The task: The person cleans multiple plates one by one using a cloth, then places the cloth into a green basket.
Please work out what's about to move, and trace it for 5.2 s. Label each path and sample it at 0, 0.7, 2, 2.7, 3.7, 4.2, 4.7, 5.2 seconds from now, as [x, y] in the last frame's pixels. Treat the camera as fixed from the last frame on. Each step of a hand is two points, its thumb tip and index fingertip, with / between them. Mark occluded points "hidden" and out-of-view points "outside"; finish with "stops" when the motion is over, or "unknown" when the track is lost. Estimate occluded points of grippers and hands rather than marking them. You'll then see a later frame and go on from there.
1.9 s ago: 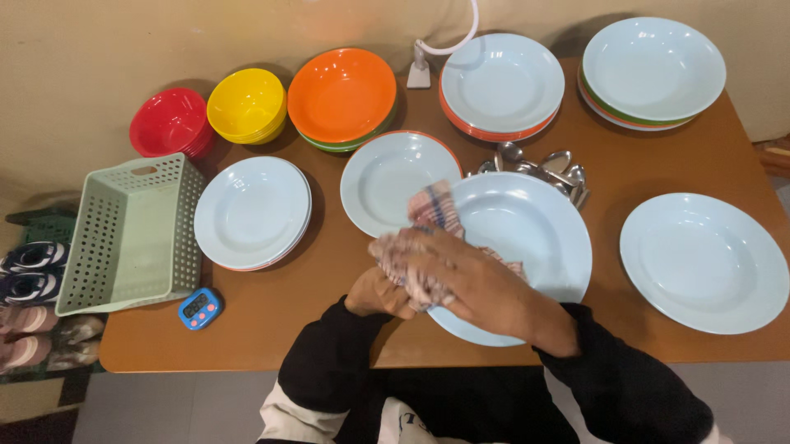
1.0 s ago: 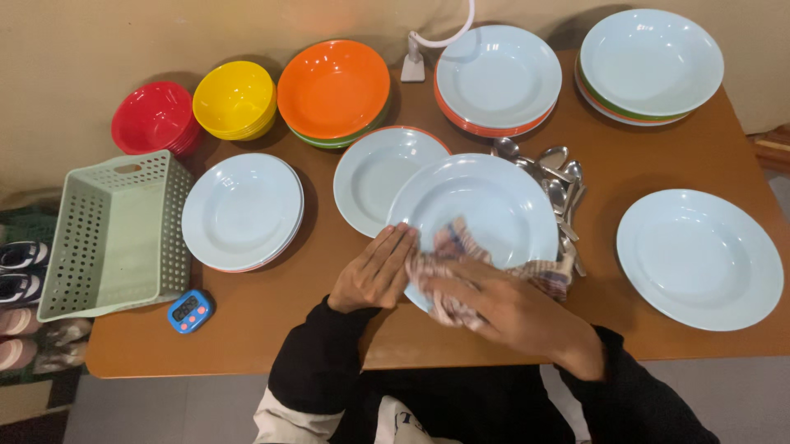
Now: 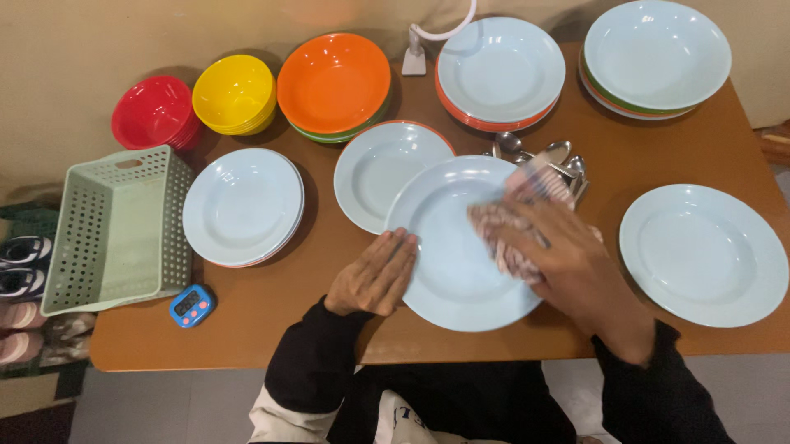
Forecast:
checkered cloth: [525, 220] [534, 236] [529, 219] [783, 311] hidden [491, 248] [556, 274] [569, 289]
light blue plate: [470, 243] [477, 262] [466, 278] [704, 255] [697, 254] stops
light blue plate: [388, 174] [388, 174] [388, 174] [388, 174] [402, 202] [420, 214] [475, 244] [480, 260]
left hand: [404, 255]/[410, 241] [411, 269]/[415, 259] [406, 279]/[413, 269] [414, 248]/[407, 219] [403, 255]/[410, 237] [415, 273]/[420, 266] [396, 265]/[407, 250] [419, 279]/[421, 266]
right hand: [521, 267]/[490, 224] [537, 288]/[512, 247] [519, 240]/[528, 177] [752, 275]/[772, 255] unknown

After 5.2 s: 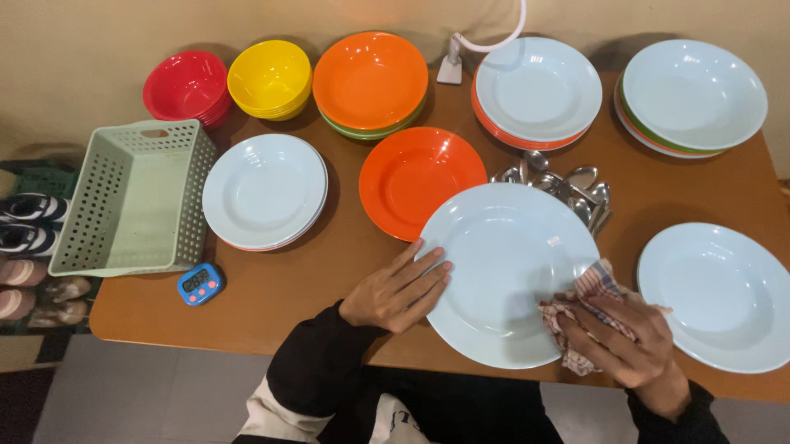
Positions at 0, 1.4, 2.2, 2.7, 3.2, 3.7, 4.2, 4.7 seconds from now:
checkered cloth: [586, 314] [530, 133] [541, 148] [546, 142] [498, 206] [462, 244] [482, 283] [479, 279]
light blue plate: [509, 275] [507, 194] [507, 166] [512, 175] [505, 172] [494, 240] [466, 297] [458, 302]
left hand: [436, 284]/[441, 271] [439, 209]/[441, 202] [436, 193]/[439, 188] [439, 201]/[442, 195] [433, 204]/[437, 197] [422, 260]/[425, 256] [408, 315]/[410, 299] [396, 324]/[407, 299]
right hand: [570, 321]/[562, 324] [526, 187]/[513, 128] [544, 199]/[511, 145] [544, 201]/[521, 147] [528, 222]/[478, 192] [494, 276]/[444, 247] [502, 314]/[473, 285] [490, 311]/[468, 274]

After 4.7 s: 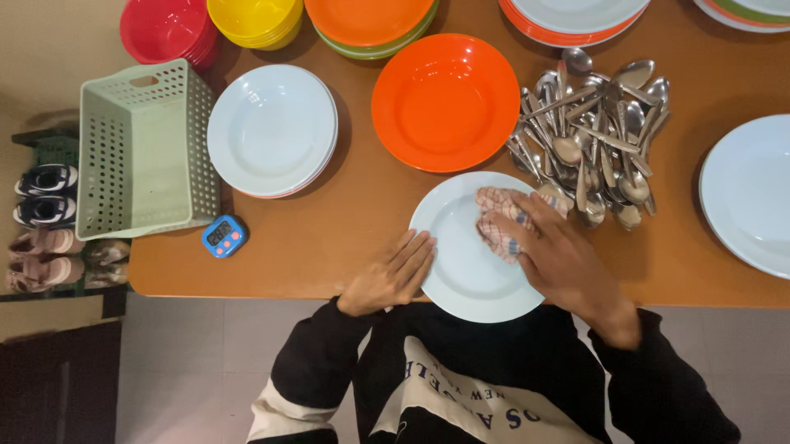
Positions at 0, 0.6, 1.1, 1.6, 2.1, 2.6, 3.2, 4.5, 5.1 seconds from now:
checkered cloth: [506, 220] [500, 275] [443, 238] [477, 209] [475, 200] [478, 199] [440, 215] [472, 288] [505, 291]
right hand: [520, 252]/[494, 215] [526, 285]/[485, 290] [463, 273]/[429, 235] [488, 248]/[460, 207] [491, 226]/[459, 190] [489, 225]/[463, 191] [457, 236]/[442, 203] [495, 300]/[454, 297] [527, 314]/[489, 309]

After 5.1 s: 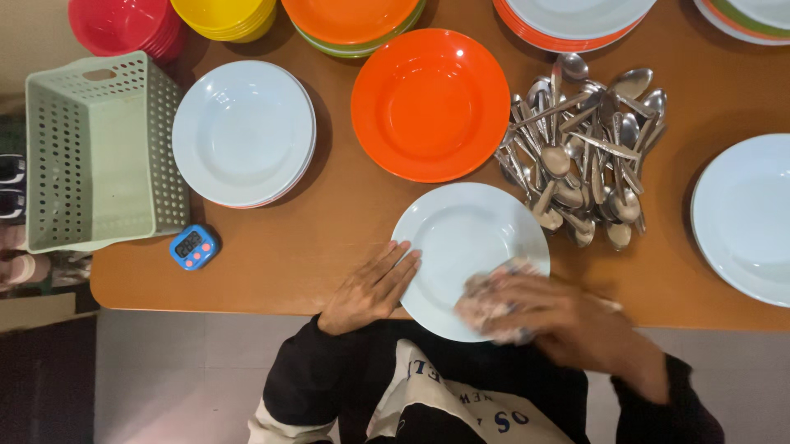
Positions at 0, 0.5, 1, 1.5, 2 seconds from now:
checkered cloth: [496, 303] [484, 283] [481, 289] [582, 265] [535, 250]
light blue plate: [470, 260] [469, 263] [470, 265] [462, 275] [438, 268]
left hand: [399, 279]/[415, 259] [401, 282]/[414, 259] [405, 283]/[414, 262] [388, 282]/[388, 263] [378, 269]/[381, 241]
right hand: [517, 326]/[479, 322] [504, 300]/[470, 287] [508, 308]/[465, 301] [591, 294]/[597, 241] [541, 275]/[547, 226]

